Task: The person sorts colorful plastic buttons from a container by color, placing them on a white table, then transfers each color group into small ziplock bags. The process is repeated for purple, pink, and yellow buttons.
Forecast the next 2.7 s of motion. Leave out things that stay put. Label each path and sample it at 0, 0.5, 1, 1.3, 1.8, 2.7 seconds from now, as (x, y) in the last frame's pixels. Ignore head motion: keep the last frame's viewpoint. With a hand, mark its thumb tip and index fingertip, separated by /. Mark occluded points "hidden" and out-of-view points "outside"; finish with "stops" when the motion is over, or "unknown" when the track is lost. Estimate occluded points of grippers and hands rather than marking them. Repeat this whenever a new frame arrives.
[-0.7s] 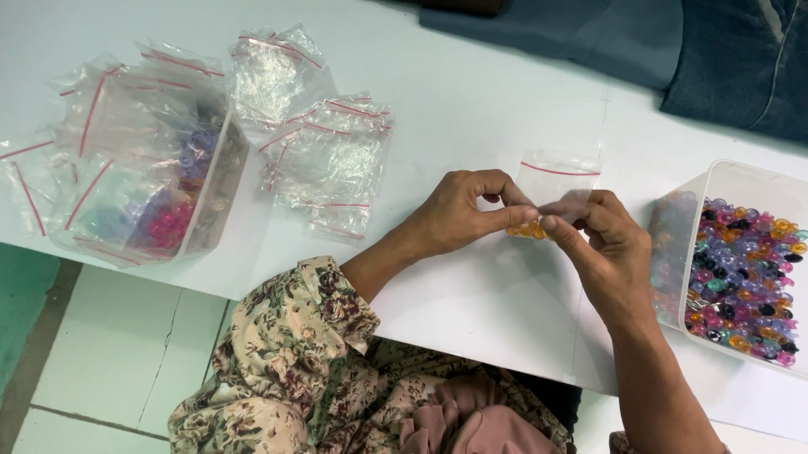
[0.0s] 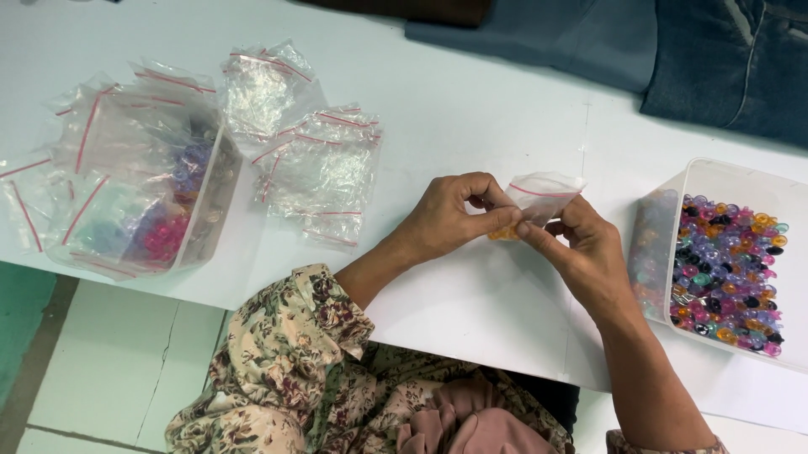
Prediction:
right hand: (518, 230)/(524, 214) (535, 224)/(533, 214) (540, 214)/(537, 212) (539, 211)/(538, 208) (522, 221)/(525, 213) (544, 210)/(548, 201)

